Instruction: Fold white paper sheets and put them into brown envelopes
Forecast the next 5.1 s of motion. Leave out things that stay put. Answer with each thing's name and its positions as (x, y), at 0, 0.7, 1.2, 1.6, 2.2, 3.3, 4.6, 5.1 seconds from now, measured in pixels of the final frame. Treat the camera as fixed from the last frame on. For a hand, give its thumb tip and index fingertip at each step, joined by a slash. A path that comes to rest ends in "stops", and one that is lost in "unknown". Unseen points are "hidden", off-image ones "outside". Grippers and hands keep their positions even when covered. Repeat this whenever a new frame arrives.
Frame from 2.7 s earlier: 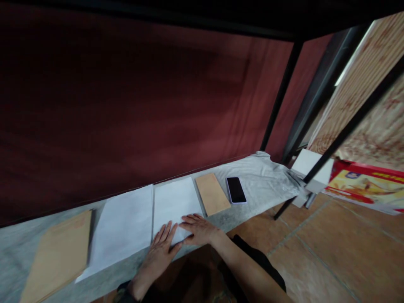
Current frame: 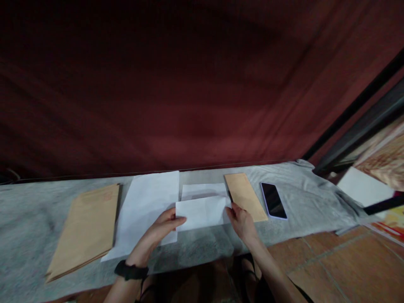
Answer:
left hand: (186, 220)/(188, 215) (187, 210)/(186, 208) (184, 209)/(182, 211) (183, 204)/(182, 205) (183, 202)/(180, 200) (210, 205)/(204, 194) (210, 219)/(205, 205) (210, 219)/(208, 209)
right hand: (227, 209)/(228, 214) (227, 205)/(228, 195) (227, 204)/(222, 201) (223, 203)/(222, 199) (211, 206)/(210, 195) (210, 211)/(205, 197) (202, 192)/(198, 186) (199, 191)/(193, 188)

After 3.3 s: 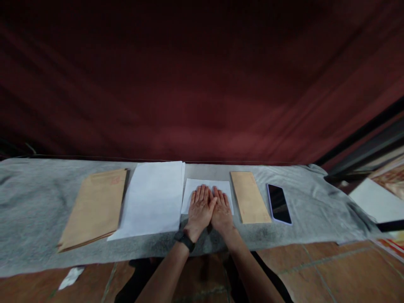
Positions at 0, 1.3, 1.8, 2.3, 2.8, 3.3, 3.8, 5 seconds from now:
left hand: (214, 200)/(209, 189) (213, 214)/(208, 199) (213, 214)/(211, 203) (208, 212)/(207, 197) (206, 201)/(206, 190) (203, 194)/(198, 184) (203, 199)/(206, 186) (210, 219)/(207, 202)
right hand: (214, 206)/(210, 191) (207, 186)/(203, 179) (204, 184)/(198, 181) (214, 201)/(215, 189) (212, 198)/(212, 187) (214, 196)/(219, 185) (207, 197)/(207, 187) (211, 205)/(211, 192)

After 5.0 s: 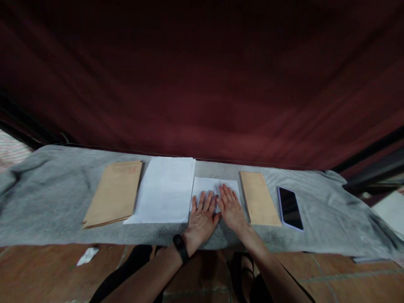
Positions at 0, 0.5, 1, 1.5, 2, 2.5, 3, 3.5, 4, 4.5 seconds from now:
left hand: (218, 215)/(216, 198) (218, 215)/(217, 198) (218, 218)/(216, 200) (218, 216)/(215, 199) (216, 195)/(214, 183) (214, 193)/(212, 181) (219, 211)/(220, 196) (222, 222)/(220, 203) (216, 217)/(212, 199) (218, 219)/(217, 202)
right hand: (219, 202)/(220, 189) (222, 198)/(223, 186) (212, 198)/(210, 188) (221, 196)/(223, 185) (222, 196)/(223, 185) (223, 196)/(224, 185) (223, 196)/(223, 185) (218, 199)/(217, 188) (222, 199)/(228, 187) (218, 202)/(218, 190)

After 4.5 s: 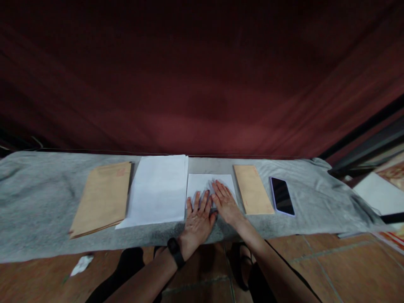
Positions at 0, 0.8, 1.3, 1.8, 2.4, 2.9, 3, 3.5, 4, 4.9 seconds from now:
left hand: (214, 214)/(213, 197) (221, 220)/(218, 201) (221, 223)/(216, 204) (225, 227)/(217, 209) (214, 210)/(211, 194) (207, 189)/(206, 178) (206, 189)/(203, 177) (206, 189)/(201, 177) (215, 202)/(213, 188) (209, 212)/(211, 197)
right hand: (213, 197)/(212, 185) (217, 189)/(217, 179) (206, 199)/(201, 192) (198, 194)/(194, 187) (213, 189)/(214, 178) (213, 189)/(215, 178) (214, 188)/(219, 177) (219, 190)/(226, 179) (219, 191)/(226, 180) (220, 208)/(223, 194)

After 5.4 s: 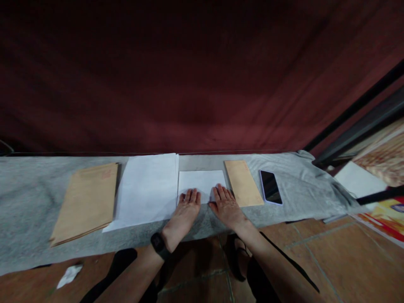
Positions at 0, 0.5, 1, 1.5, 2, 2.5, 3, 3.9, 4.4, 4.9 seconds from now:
white paper sheet: (202, 187) (201, 181) (208, 175) (206, 183) (204, 189) (205, 189) (204, 188) (207, 188) (206, 189) (206, 191)
left hand: (191, 206)/(201, 196) (192, 190)/(194, 190) (189, 177)/(189, 182) (191, 194)/(192, 187) (191, 199)/(188, 186) (218, 195)/(216, 183) (204, 180)/(202, 171) (208, 178)/(205, 168) (210, 202)/(212, 189) (210, 217)/(207, 203)
right hand: (212, 204)/(214, 189) (221, 194)/(213, 185) (230, 176)/(228, 171) (218, 186)/(219, 176) (201, 204)/(200, 190) (202, 207)/(200, 191) (197, 216)/(198, 198) (201, 226)/(195, 214) (214, 204)/(208, 207) (211, 204)/(210, 191)

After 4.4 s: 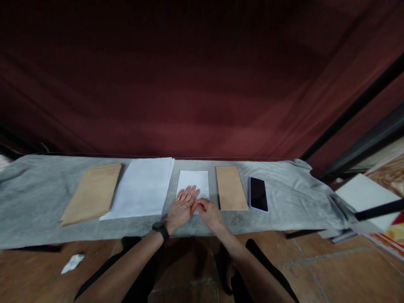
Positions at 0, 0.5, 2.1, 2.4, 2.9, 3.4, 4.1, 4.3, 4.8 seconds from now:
white paper sheet: (193, 191) (193, 194) (192, 193) (192, 194) (188, 180) (191, 176) (188, 194) (188, 193) (190, 189)
left hand: (196, 204)/(200, 192) (194, 218)/(194, 204) (183, 186)/(182, 177) (181, 184)/(178, 176) (179, 174)/(180, 175) (171, 186)/(182, 180) (175, 210)/(180, 211) (176, 205)/(180, 205) (178, 191)/(175, 196)
right hand: (199, 206)/(193, 208) (196, 206)/(198, 194) (201, 186)/(205, 176) (203, 185)/(206, 175) (204, 175)/(203, 172) (205, 180)/(203, 178) (195, 213)/(192, 213) (199, 206)/(198, 206) (203, 194)/(204, 196)

